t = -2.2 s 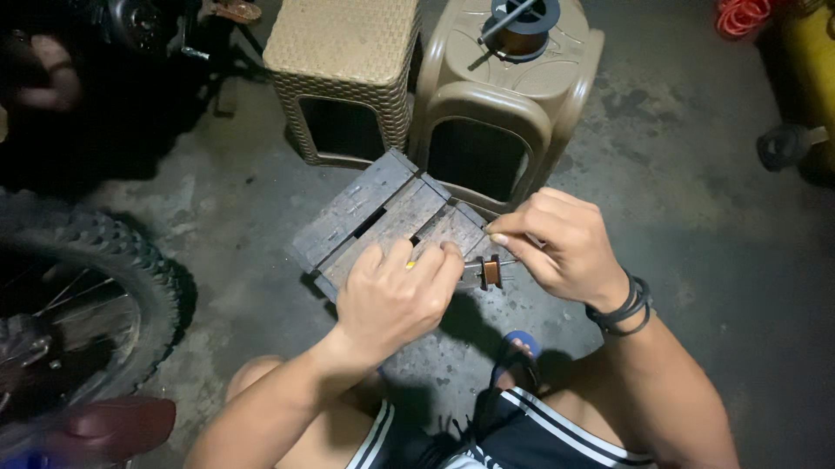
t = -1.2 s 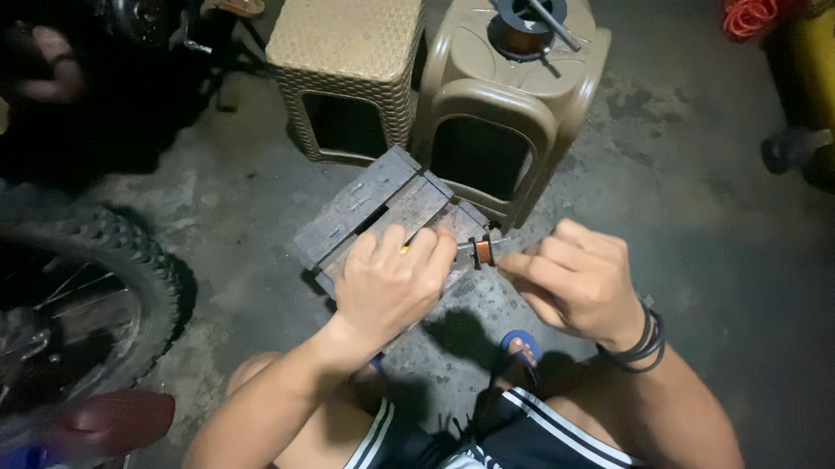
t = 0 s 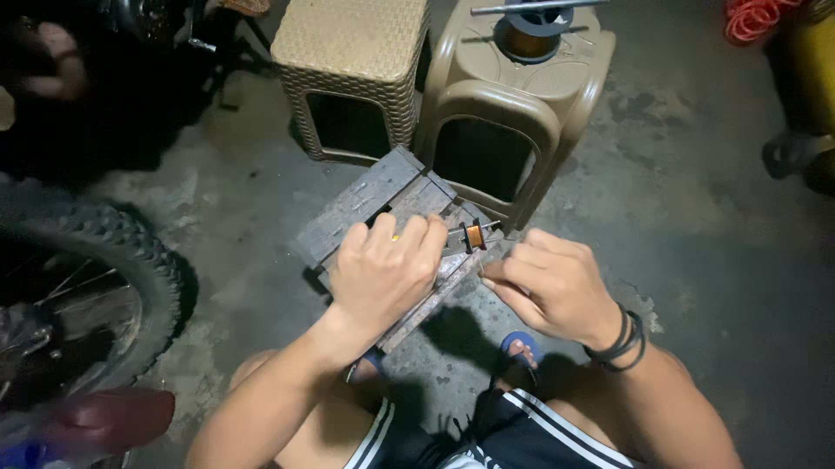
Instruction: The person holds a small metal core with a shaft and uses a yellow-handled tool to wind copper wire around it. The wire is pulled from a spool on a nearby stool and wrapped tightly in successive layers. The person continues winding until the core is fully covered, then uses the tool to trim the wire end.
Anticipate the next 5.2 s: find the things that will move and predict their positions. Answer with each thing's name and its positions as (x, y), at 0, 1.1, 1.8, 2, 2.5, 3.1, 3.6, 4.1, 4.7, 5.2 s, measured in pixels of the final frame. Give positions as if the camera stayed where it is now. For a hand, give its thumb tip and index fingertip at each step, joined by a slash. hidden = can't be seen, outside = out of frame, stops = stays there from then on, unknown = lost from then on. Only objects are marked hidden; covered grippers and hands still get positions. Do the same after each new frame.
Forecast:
yellow-handled pliers: (451, 238) (458, 253) (472, 265) (476, 275) (459, 251) (470, 267) (477, 281) (458, 250) (471, 270) (473, 278)
small black core wound with copper wire: (474, 236) (483, 253) (498, 266) (503, 277) (485, 251) (495, 270) (504, 284) (483, 250) (497, 274) (498, 281)
left hand: (429, 231)/(427, 225) (431, 245)/(435, 235) (444, 255)/(450, 246) (447, 262)/(453, 253) (431, 242)/(435, 231) (444, 256)/(450, 248) (448, 272)/(456, 260) (432, 243)/(434, 234) (440, 262)/(451, 250) (442, 267)/(450, 254)
right hand: (486, 280)/(485, 278) (482, 270)/(492, 275) (512, 252)/(505, 249) (509, 230)/(499, 233) (482, 273)/(496, 278) (513, 272)/(508, 270) (503, 234)/(496, 237) (482, 283)/(487, 290) (517, 268)/(510, 268) (490, 246)/(481, 249)

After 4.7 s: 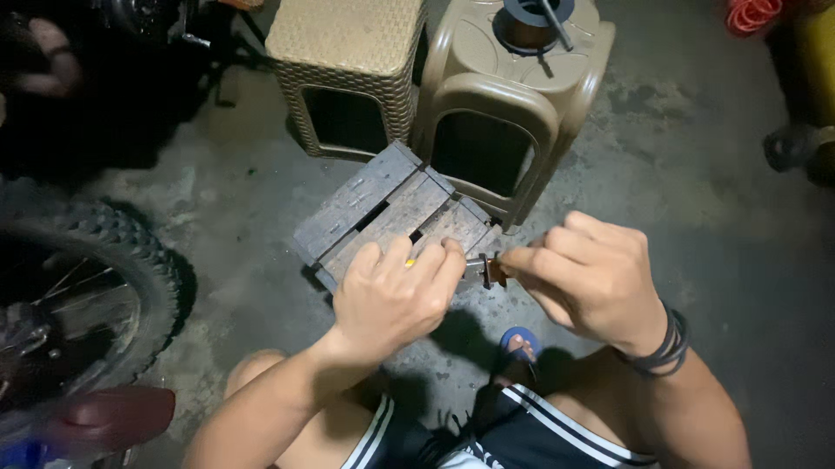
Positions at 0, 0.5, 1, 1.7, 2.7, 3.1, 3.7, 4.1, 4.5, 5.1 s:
yellow-handled pliers: (467, 267) (468, 275) (451, 245) (471, 280) (460, 259) (470, 277) (466, 277) (459, 265) (462, 266) (475, 284)
small black core wound with copper wire: (493, 271) (494, 278) (474, 245) (499, 283) (485, 258) (496, 281) (493, 279) (486, 267) (490, 265) (502, 288)
left hand: (435, 259)/(446, 247) (437, 264)/(446, 251) (424, 238)/(428, 232) (441, 266)/(449, 259) (432, 250)/(436, 243) (438, 270)/(446, 257) (433, 268)/(445, 255) (424, 255)/(436, 242) (429, 245)/(440, 241) (441, 272)/(452, 260)
right hand: (513, 264)/(506, 265) (486, 243)/(478, 245) (493, 299)/(485, 291) (497, 230)/(489, 230) (503, 275)/(497, 277) (504, 252)/(496, 252) (492, 268)/(479, 269) (487, 293)/(500, 306) (511, 302)/(508, 299) (500, 235)/(491, 235)

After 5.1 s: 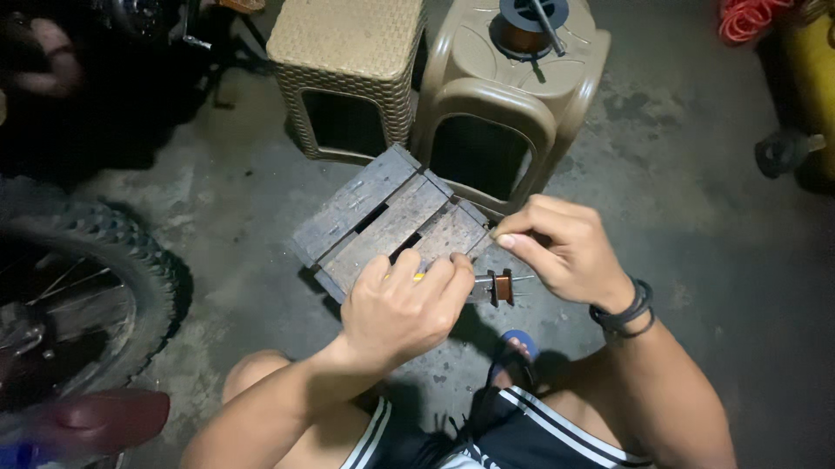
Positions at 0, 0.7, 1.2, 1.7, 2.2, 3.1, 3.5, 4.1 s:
yellow-handled pliers: (475, 284) (455, 252) (469, 272) (460, 264) (458, 254) (474, 277) (461, 246) (458, 244)
small black core wound with copper wire: (502, 288) (479, 251) (495, 275) (485, 265) (480, 251) (498, 281) (485, 244) (480, 240)
left hand: (442, 273)/(452, 261) (428, 242)/(432, 236) (441, 261)/(447, 254) (438, 250)/(442, 244) (431, 241)/(432, 242) (449, 265)/(452, 257) (435, 234)/(441, 227) (430, 232)/(434, 228)
right hand: (500, 236)/(491, 237) (489, 300)/(485, 297) (508, 256)/(500, 252) (488, 263)/(496, 273) (494, 280)/(491, 278) (498, 245)/(493, 249) (485, 259)/(490, 265) (495, 271)/(491, 267)

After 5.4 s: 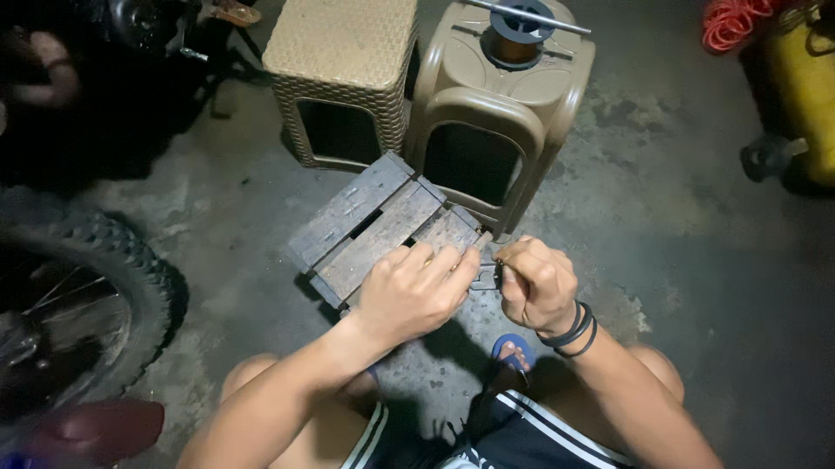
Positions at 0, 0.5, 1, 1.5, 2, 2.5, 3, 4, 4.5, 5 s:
yellow-handled pliers: (479, 276) (467, 260) (428, 230) (398, 232) (414, 257) (435, 255) (454, 268) (469, 266) stops
small black core wound with copper wire: (502, 274) (540, 253) (558, 241) (562, 230) (561, 231) (547, 237) (530, 247) (500, 260) stops
left hand: (465, 273)/(471, 253) (462, 262)/(433, 261) (440, 244)/(412, 236) (420, 254)/(418, 212) (419, 276)/(427, 248) (436, 277)/(435, 237) (454, 284)/(438, 262) (478, 283)/(456, 250) (459, 271)/(441, 253) (444, 263)/(433, 256)
right hand: (505, 272)/(499, 263) (559, 240)/(547, 232) (586, 223)/(571, 226) (592, 208)/(581, 212) (589, 211)/(578, 216) (573, 220)/(561, 224) (549, 234)/(539, 236) (507, 258)/(506, 252) (511, 262)/(507, 259) (507, 250)/(500, 251)

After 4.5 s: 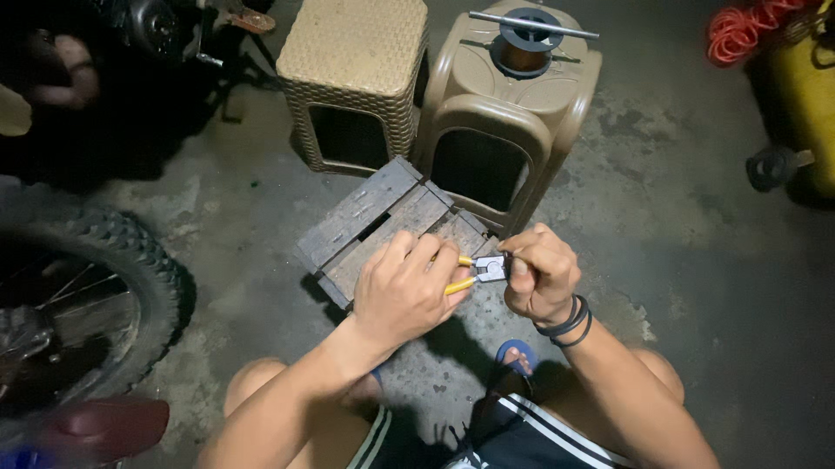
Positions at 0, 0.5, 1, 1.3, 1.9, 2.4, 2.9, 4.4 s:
yellow-handled pliers: (480, 270) (474, 269) (460, 271) (465, 281) (436, 239) (432, 245) (439, 295) (455, 329)
small black core wound with copper wire: (509, 266) (504, 266) (493, 271) (499, 281) (469, 232) (463, 239) (481, 291) (498, 328)
left hand: (467, 272)/(449, 255) (452, 265)/(441, 258) (442, 265)/(429, 257) (445, 272)/(431, 263) (415, 241)/(402, 230) (409, 245)/(396, 236) (393, 278)/(407, 275) (431, 313)/(422, 303)
right hand: (518, 264)/(514, 261) (514, 252)/(508, 254) (499, 245)/(493, 251) (505, 237)/(499, 244) (474, 254)/(480, 258) (495, 291)/(490, 294) (499, 262)/(499, 258) (501, 248)/(495, 242)

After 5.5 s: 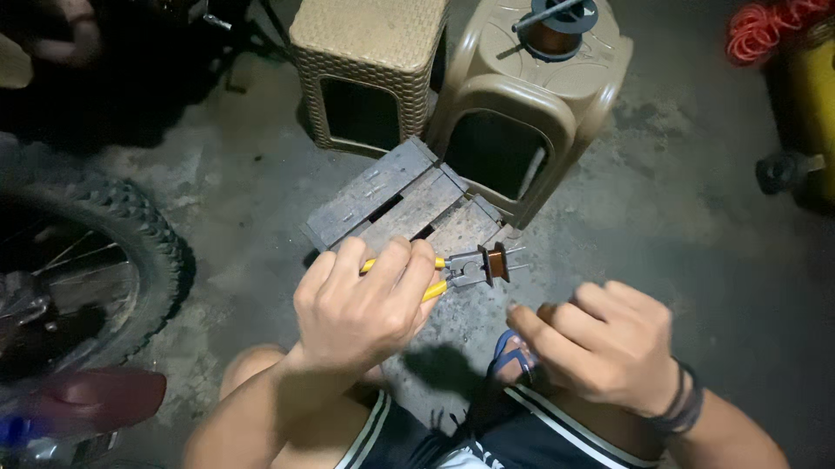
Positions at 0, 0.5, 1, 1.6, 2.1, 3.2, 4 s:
yellow-handled pliers: (454, 271) (467, 298) (454, 273) (472, 294) (462, 281) (473, 292) (462, 273)
small black core wound with copper wire: (494, 263) (510, 295) (494, 267) (512, 292) (503, 276) (513, 289) (501, 267)
left hand: (415, 258)/(415, 254) (431, 279)/(433, 272) (424, 262)/(412, 264) (429, 274)/(436, 273) (439, 269)/(427, 260) (417, 275)/(435, 273) (422, 250)/(424, 255)
right hand: (523, 325)/(518, 313) (512, 251)/(504, 248) (497, 315)/(500, 309) (526, 256)/(521, 252) (507, 268)/(500, 277) (533, 256)/(526, 256) (504, 309)/(502, 306)

